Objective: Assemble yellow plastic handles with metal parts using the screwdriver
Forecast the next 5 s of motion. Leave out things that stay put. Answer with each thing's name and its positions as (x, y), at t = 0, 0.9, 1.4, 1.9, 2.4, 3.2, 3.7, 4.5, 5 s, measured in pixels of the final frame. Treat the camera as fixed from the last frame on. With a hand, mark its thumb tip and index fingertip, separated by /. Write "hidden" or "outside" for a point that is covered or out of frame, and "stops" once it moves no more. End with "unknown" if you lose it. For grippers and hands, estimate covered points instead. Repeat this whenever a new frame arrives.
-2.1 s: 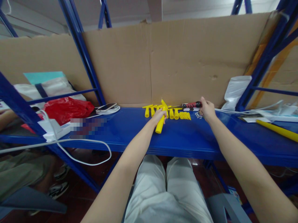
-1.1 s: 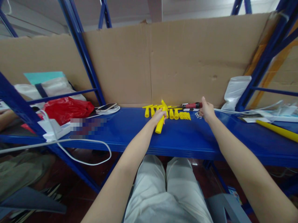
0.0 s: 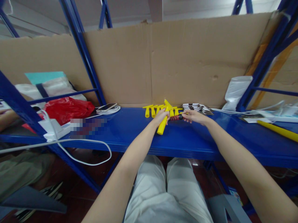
left hand: (170, 116)/(171, 112) (174, 120)/(177, 116) (173, 120)/(176, 115) (171, 117)/(172, 112) (172, 117)/(173, 114) (174, 117)/(173, 117) (174, 116)/(173, 116) (172, 114)/(173, 112) (171, 114)/(173, 111)
right hand: (180, 116)/(182, 116) (179, 112)/(180, 113) (180, 112)/(181, 113) (202, 113)/(201, 114) (196, 110)/(197, 112) (187, 104)/(182, 109) (186, 105)/(180, 109) (198, 107)/(190, 108) (206, 110)/(197, 109)

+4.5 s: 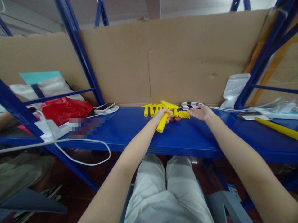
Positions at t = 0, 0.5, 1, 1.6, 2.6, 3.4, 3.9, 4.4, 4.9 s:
red and black screwdriver: (174, 120) (174, 120) (174, 120) (173, 119) (190, 105) (192, 100) (191, 100) stops
left hand: (170, 113)/(172, 110) (170, 113)/(172, 110) (171, 113)/(172, 110) (169, 114)/(167, 108) (168, 113)/(163, 105) (171, 115)/(167, 106) stops
right hand: (197, 106)/(189, 106) (204, 108)/(196, 108) (206, 106)/(200, 103) (174, 121)/(176, 120) (199, 92)/(201, 99) (206, 90)/(204, 97) (203, 90)/(202, 96) unknown

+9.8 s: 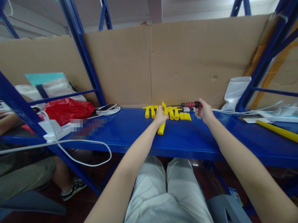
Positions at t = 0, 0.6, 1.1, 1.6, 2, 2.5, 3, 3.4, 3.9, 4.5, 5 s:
yellow T-shaped plastic scraper handle: (163, 120) (163, 120) (163, 120) (163, 120) (163, 119) (163, 119) (165, 120) (169, 122) stops
red and black screwdriver: (189, 105) (189, 106) (189, 105) (189, 105) (191, 106) (183, 114) (172, 122) (176, 122) stops
left hand: (167, 116)/(165, 108) (167, 116)/(165, 108) (167, 116)/(165, 108) (167, 116)/(165, 108) (167, 116)/(165, 108) (168, 115)/(166, 106) (170, 115)/(170, 107) (176, 117)/(177, 110) (176, 118)/(177, 109) (176, 117)/(174, 109) (175, 117)/(174, 109)
right hand: (198, 97)/(198, 103) (197, 98)/(200, 104) (197, 99)/(199, 103) (197, 100)/(197, 103) (200, 100)/(202, 102) (189, 107)/(190, 110) (175, 122)/(177, 121) (176, 110)/(178, 110) (179, 108)/(180, 109) (201, 115)/(200, 116) (200, 117)/(200, 118)

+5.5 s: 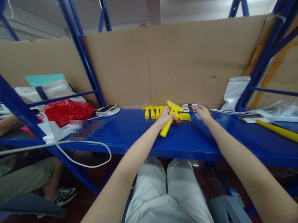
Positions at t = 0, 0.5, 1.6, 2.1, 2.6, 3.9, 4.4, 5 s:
yellow T-shaped plastic scraper handle: (169, 121) (170, 120) (164, 118) (164, 118) (164, 119) (161, 118) stops
small yellow plastic clamp plate: hidden hidden hidden (178, 113) (186, 116) hidden hidden hidden
thin metal blade: hidden hidden hidden hidden (181, 116) (203, 115) (204, 116) hidden
left hand: (175, 115)/(172, 107) (177, 114)/(177, 111) (168, 110)/(165, 106) (169, 118)/(180, 111) (170, 120)/(181, 116) (167, 119)/(174, 114) stops
right hand: (193, 105)/(191, 109) (188, 101)/(174, 107) (209, 109)/(200, 109) (208, 110)/(200, 109) (185, 111)/(186, 112) (201, 114)/(207, 114) stops

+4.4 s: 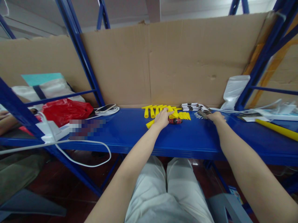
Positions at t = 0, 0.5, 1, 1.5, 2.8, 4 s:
left hand: (165, 118)/(173, 112) (166, 118)/(173, 112) (166, 118)/(174, 112) (167, 118)/(175, 113) (169, 119)/(178, 108) (167, 119)/(177, 108)
right hand: (202, 116)/(208, 114) (200, 115)/(208, 114) (200, 115)/(207, 115) (199, 114)/(205, 114) (184, 111)/(178, 111) (190, 115)/(186, 116)

